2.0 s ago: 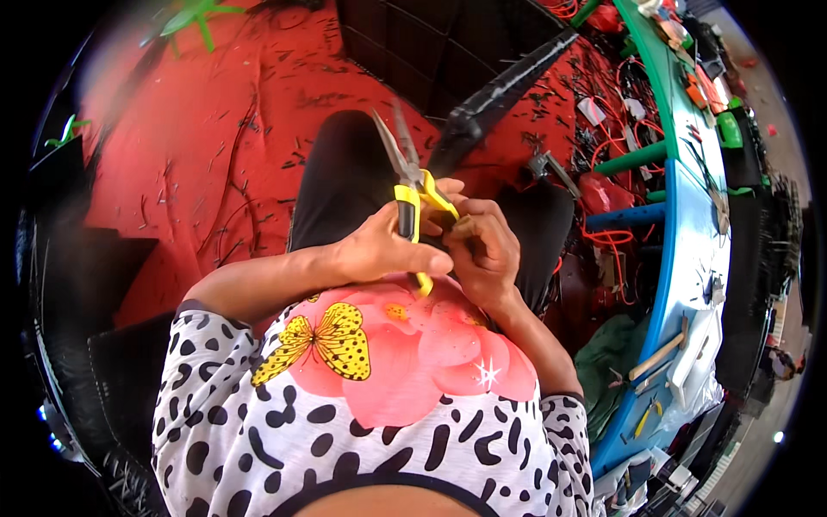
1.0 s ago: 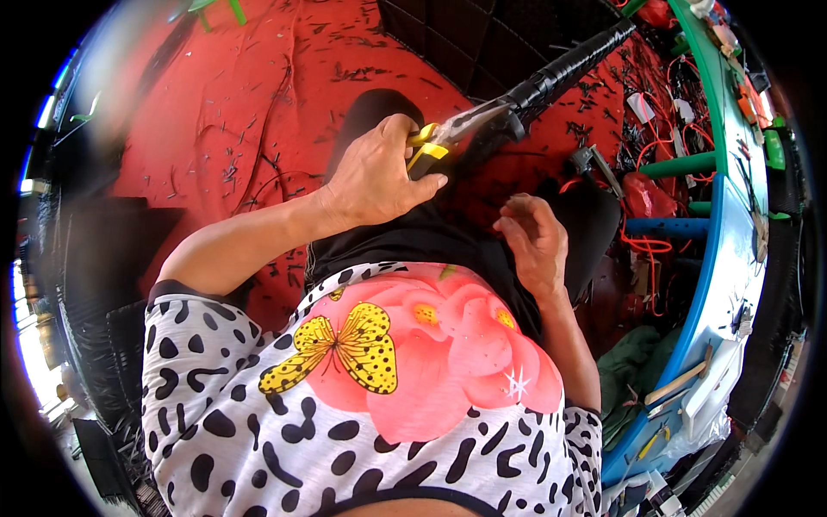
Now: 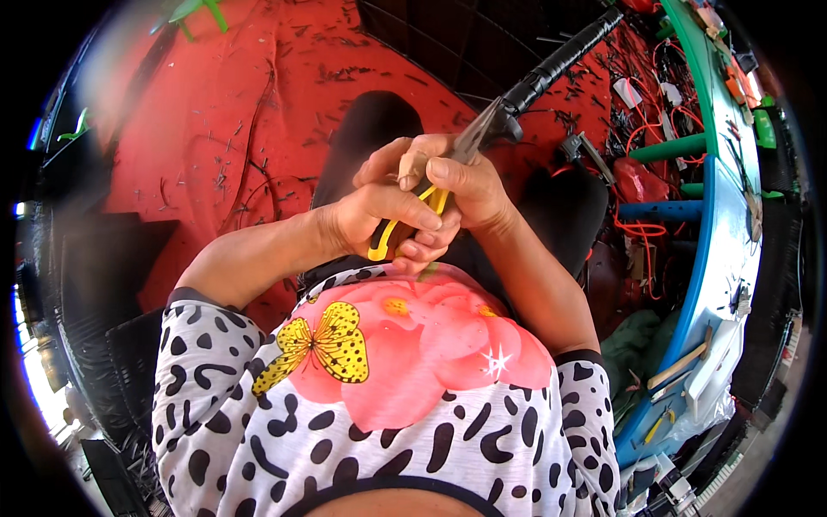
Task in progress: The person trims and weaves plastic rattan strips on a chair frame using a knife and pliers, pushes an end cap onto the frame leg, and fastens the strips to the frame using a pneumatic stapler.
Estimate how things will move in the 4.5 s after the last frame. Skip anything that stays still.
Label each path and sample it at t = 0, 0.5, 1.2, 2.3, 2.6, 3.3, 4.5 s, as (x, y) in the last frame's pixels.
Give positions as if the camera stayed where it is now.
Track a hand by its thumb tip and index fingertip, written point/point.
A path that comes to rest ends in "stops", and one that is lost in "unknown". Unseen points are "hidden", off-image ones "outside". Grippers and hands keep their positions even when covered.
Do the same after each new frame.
yellow and black needle-nose pliers: (435, 191) (437, 215) (557, 220) (591, 123) (604, 152) (570, 181) (582, 110)
black woven rattan chair frame: (481, 45) (481, 45) (481, 45) (502, 61) (523, 64) (524, 77) (533, 73)
left hand: (434, 216)/(425, 232) (433, 248)/(430, 246) (464, 217)/(471, 160) (508, 150)/(529, 132) (531, 139)/(533, 141) (513, 137)/(528, 132) (531, 124)/(542, 87)
right hand: (432, 162)/(405, 177) (420, 184)/(398, 198) (564, 214)/(547, 185) (558, 134)/(572, 142) (569, 156)/(564, 164) (533, 179)/(553, 189) (547, 115)/(558, 131)

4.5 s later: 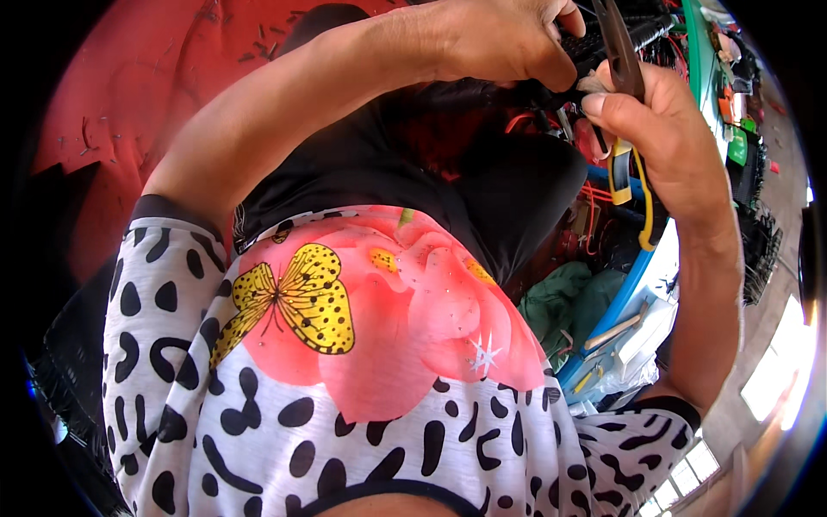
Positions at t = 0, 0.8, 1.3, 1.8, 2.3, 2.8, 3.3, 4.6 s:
yellow and black needle-nose pliers: (625, 97) (656, 86) (655, 82) (655, 78) (654, 74) (643, 97) (663, 104) (619, 311)
black woven rattan chair frame: (584, 39) (606, 58) (607, 100) (605, 78) (553, 38) (575, 65) (565, 54) outside
left hand: (560, 83)/(572, 48) (581, 112)/(544, 101) (594, 153)/(538, 149) (590, 104)/(549, 129) (542, 73)/(514, 94) (570, 114)/(536, 128) (554, 77)/(524, 95) (458, 62)/(456, 36)
right hand: (591, 86)/(589, 102) (626, 46)/(637, 42) (644, 47)/(660, 43) (660, 37)/(685, 29) (563, 90)/(603, 71) (571, 124)/(618, 96) (573, 77)/(593, 63) (641, 273)/(639, 280)

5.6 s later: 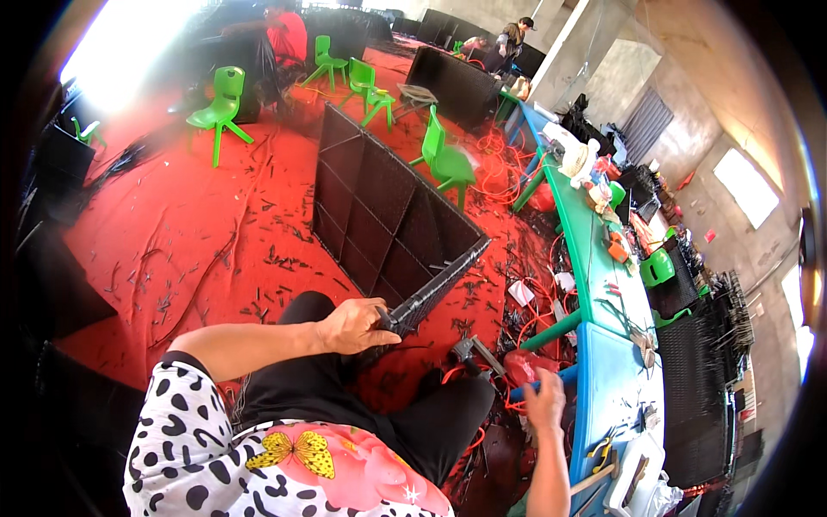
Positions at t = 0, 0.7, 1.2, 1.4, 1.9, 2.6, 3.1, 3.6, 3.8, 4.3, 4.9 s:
black woven rattan chair frame: (388, 213) (378, 232) (373, 269) (375, 269) (377, 267) (349, 253) (354, 250) (377, 207) (374, 210) (379, 268) (374, 275)
left hand: (395, 339)/(381, 326) (401, 337)/(391, 321) (403, 334)/(390, 320) (398, 336)/(386, 323) (393, 329)/(378, 317) (392, 322)/(372, 311) (398, 308)/(364, 310) (387, 334)/(367, 327) (392, 328)/(370, 329) (382, 315)/(371, 334) (391, 332)/(377, 337)
right hand: (527, 383)/(540, 368) (433, 324)/(439, 310) (411, 355)/(413, 347) (405, 366)/(406, 359) (418, 355)/(420, 347) (391, 267)/(400, 257) (398, 262)/(406, 253) (392, 275)/(401, 260) (396, 276)/(403, 262) (411, 288)/(410, 281) (403, 313)/(405, 312)

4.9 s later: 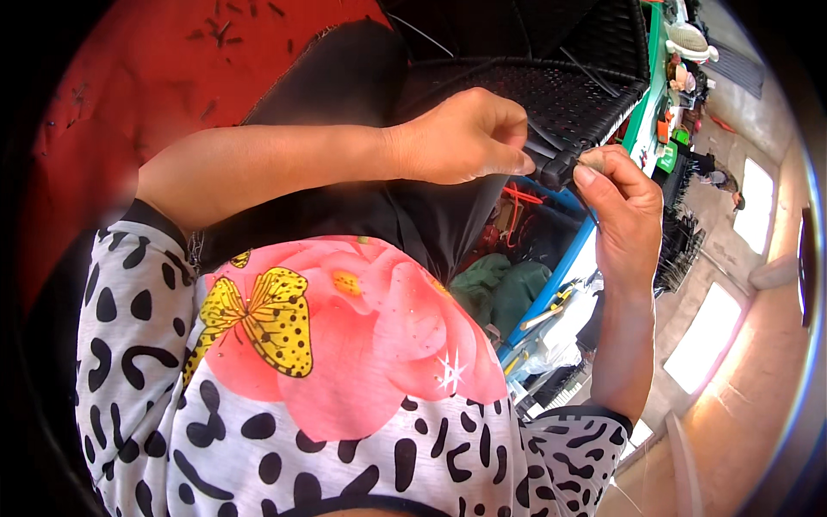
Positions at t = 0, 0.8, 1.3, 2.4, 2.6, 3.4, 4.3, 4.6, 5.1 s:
black woven rattan chair frame: (543, 65) (561, 111) (573, 136) (589, 150) (584, 151) (578, 146) (590, 142) stops
left hand: (532, 167)/(503, 160) (523, 191)/(517, 178) (516, 192)/(510, 178) (519, 194)/(505, 180) (516, 194)/(503, 179) (525, 203)/(524, 195) (561, 230)/(563, 220) (566, 233)/(571, 216) (568, 236)/(573, 220)
right hand: (578, 170)/(578, 166) (584, 217)/(604, 205) (589, 242)/(622, 243) (613, 253)/(612, 244) (609, 251)/(607, 243) (595, 249)/(595, 237) (597, 241)/(606, 238) stops

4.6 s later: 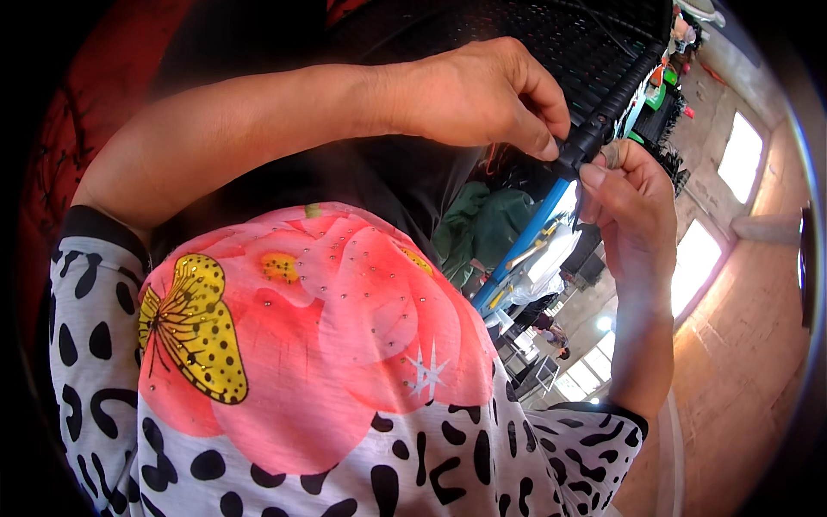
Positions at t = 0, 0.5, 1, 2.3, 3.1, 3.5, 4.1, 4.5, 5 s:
black woven rattan chair frame: (575, 45) (579, 47) (575, 46) (621, 44) (558, 16) outside (539, 8) (561, 32) (568, 23)
left hand: (547, 152)/(552, 133) (549, 155)/(554, 137) (542, 156)/(546, 151) (561, 124)/(529, 92) (508, 66)/(475, 49) (468, 82)/(475, 29) (474, 104)/(477, 77) (496, 121)/(507, 96) (497, 121)/(508, 93)
right hand: (585, 162)/(599, 166) (581, 160)/(600, 168) (574, 187)/(594, 172) (621, 125)/(600, 95) outside (518, 60)/(536, 42) (533, 100)/(556, 104) (552, 116)/(573, 122) (578, 158)/(603, 144)

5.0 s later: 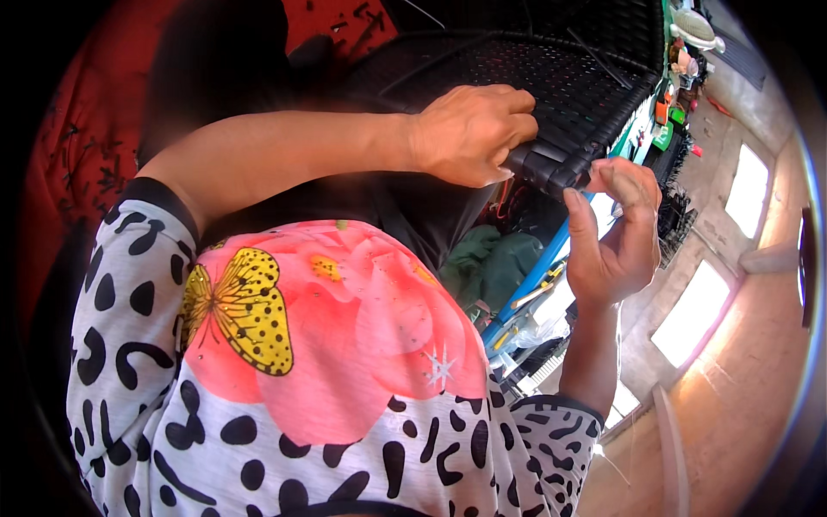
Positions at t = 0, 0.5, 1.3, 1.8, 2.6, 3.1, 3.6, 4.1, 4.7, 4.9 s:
black woven rattan chair frame: (562, 67) (554, 80) (554, 82) (550, 84) (552, 88) (553, 85) (569, 71) (554, 54) (544, 66) (544, 75)
left hand: (498, 159)/(509, 133) (501, 169)/(503, 149) (513, 185)/(536, 150) (527, 199)/(559, 180) (525, 204)/(561, 181) (545, 209)/(570, 185) (533, 171)/(551, 147) (524, 176)/(533, 144) (531, 196)/(544, 164) (524, 203)/(541, 173)
right hand: (565, 187)/(585, 173) (582, 209)/(581, 195) (580, 215)/(578, 198) (577, 214)/(584, 200) (579, 231)/(615, 195) (559, 211)/(576, 198) (542, 200)/(578, 171) (537, 170)/(555, 160) (563, 196)/(575, 179) (563, 206)/(571, 191)

